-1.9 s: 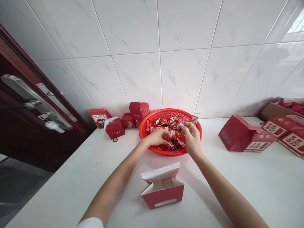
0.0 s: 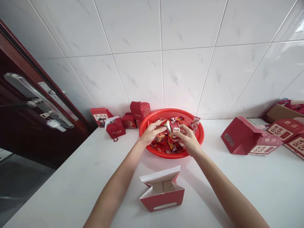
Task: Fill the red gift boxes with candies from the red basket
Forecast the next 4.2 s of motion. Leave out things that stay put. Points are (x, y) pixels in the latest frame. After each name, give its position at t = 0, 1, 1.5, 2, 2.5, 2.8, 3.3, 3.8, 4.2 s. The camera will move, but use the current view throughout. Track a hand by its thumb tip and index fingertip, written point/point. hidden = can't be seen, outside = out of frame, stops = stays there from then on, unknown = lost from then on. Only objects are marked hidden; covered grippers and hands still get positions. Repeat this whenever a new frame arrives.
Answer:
bunch of wrapped candies: (174, 129) (177, 127) (180, 125) (179, 126) (178, 129) (178, 132) (188, 131) (172, 157) (206, 130)
left hand: (169, 128)/(171, 122) (168, 146)/(164, 142) (171, 124)/(170, 123) (170, 128)/(169, 122) (167, 135)/(164, 122) (173, 143)/(171, 132) (155, 170)/(158, 178) (152, 197)/(160, 203) (156, 185)/(169, 181)
right hand: (172, 129)/(176, 129) (176, 128)/(180, 130) (179, 125)/(183, 127) (179, 125)/(180, 126) (175, 132)/(174, 127) (175, 135)/(174, 132) (187, 132)/(187, 128) (168, 168)/(170, 157) (203, 136)/(203, 129)

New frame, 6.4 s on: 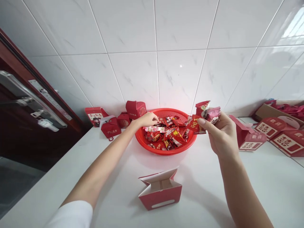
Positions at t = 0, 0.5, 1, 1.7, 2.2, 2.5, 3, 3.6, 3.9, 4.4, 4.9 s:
red gift box with oval window: (160, 192) (160, 192) (160, 192) (160, 192) (160, 192) (160, 192) (160, 192) (162, 196) (162, 199) (162, 196) (159, 194)
bunch of wrapped candies: (204, 116) (199, 117) (200, 117) (198, 116) (187, 123) (177, 136) (174, 148) (158, 172) (158, 177) (161, 172) (162, 175)
left hand: (157, 122)/(156, 125) (156, 117)/(151, 120) (159, 123)/(154, 125) (162, 138)/(159, 135) (168, 125)/(161, 127) (164, 136)/(162, 134) (148, 164)/(148, 157) (162, 189)/(162, 180) (160, 191)/(160, 181) (154, 182)/(158, 175) (150, 188)/(157, 186)
right hand: (199, 118)/(203, 117) (192, 119)/(195, 118) (193, 118)/(197, 118) (191, 119)/(195, 118) (179, 127)/(185, 126) (169, 146)/(174, 136) (172, 157)/(179, 147) (157, 185)/(159, 165) (160, 189)/(156, 174) (164, 184)/(165, 173) (166, 181)/(162, 173)

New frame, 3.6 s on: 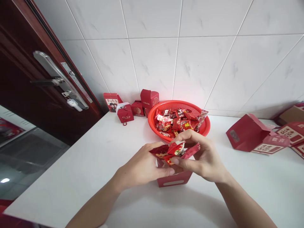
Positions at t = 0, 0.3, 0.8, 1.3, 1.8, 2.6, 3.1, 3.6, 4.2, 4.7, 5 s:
red gift box with oval window: (174, 175) (174, 177) (173, 175) (170, 173) (170, 170) (170, 171) (178, 178) (175, 181) (175, 173) (186, 182) (184, 174)
bunch of wrapped candies: (175, 153) (172, 158) (174, 155) (176, 157) (171, 156) (172, 160) (177, 173) (175, 164) (173, 154) (183, 151) (188, 151)
left hand: (174, 170)/(175, 162) (172, 171)/(173, 162) (166, 163)/(171, 158) (163, 167)/(169, 167) (152, 159)/(167, 159) (154, 159)/(168, 156) (160, 177)/(178, 164) (159, 185)/(176, 168) (161, 166)/(176, 151) (171, 163)/(179, 160) (172, 154)/(181, 148)
right hand: (173, 163)/(176, 147) (173, 168)/(172, 155) (176, 165)/(179, 156) (179, 163)/(176, 155) (173, 158)/(168, 156) (173, 163)/(163, 161) (178, 171)/(169, 168) unknown

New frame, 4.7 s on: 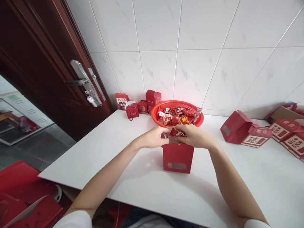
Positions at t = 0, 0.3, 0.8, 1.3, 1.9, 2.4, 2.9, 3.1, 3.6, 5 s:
red gift box with oval window: (178, 155) (177, 147) (178, 142) (176, 140) (173, 136) (172, 135) (170, 129) (171, 129) (172, 130) (205, 105)
left hand: (167, 140)/(174, 140) (168, 134)/(176, 131) (172, 131)/(179, 130) (170, 130)/(177, 126) (169, 126)/(171, 127) (167, 131)/(172, 115) (168, 116)/(170, 115) (168, 116)/(169, 111) (167, 117)/(167, 114) (168, 113)/(168, 111)
right hand: (175, 137)/(174, 137) (178, 134)/(170, 132) (180, 132)/(182, 136) (179, 128)/(180, 136) (182, 126)/(186, 122) (180, 129)/(181, 129) (180, 121)/(174, 115) (180, 118)/(176, 112) (181, 116)/(180, 115) (222, 97)/(229, 112)

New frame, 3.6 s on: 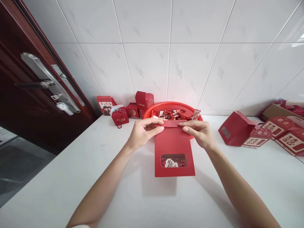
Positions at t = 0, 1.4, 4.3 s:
red gift box with oval window: (174, 149) (210, 112) (237, 128)
left hand: (165, 128)/(164, 124) (165, 123)/(165, 120) (112, 115)/(114, 113)
right hand: (182, 128)/(180, 124) (232, 102)/(238, 118) (238, 108)/(242, 102)

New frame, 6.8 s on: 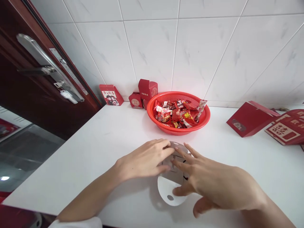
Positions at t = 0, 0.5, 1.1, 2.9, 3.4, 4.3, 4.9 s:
small red gift box with cord handles: (173, 174) (175, 163) (171, 153) stops
left hand: (169, 165)/(174, 159) (173, 186)/(180, 149) (172, 169)/(173, 144) (180, 101)/(179, 98) (176, 105)/(173, 106) (186, 111)/(183, 111) (185, 111)/(182, 110)
right hand: (192, 214)/(174, 196) (197, 194)/(186, 173) (195, 181)/(181, 160) (186, 120)/(185, 120) (186, 120)/(185, 121) (183, 111)/(182, 112) (185, 110)/(184, 110)

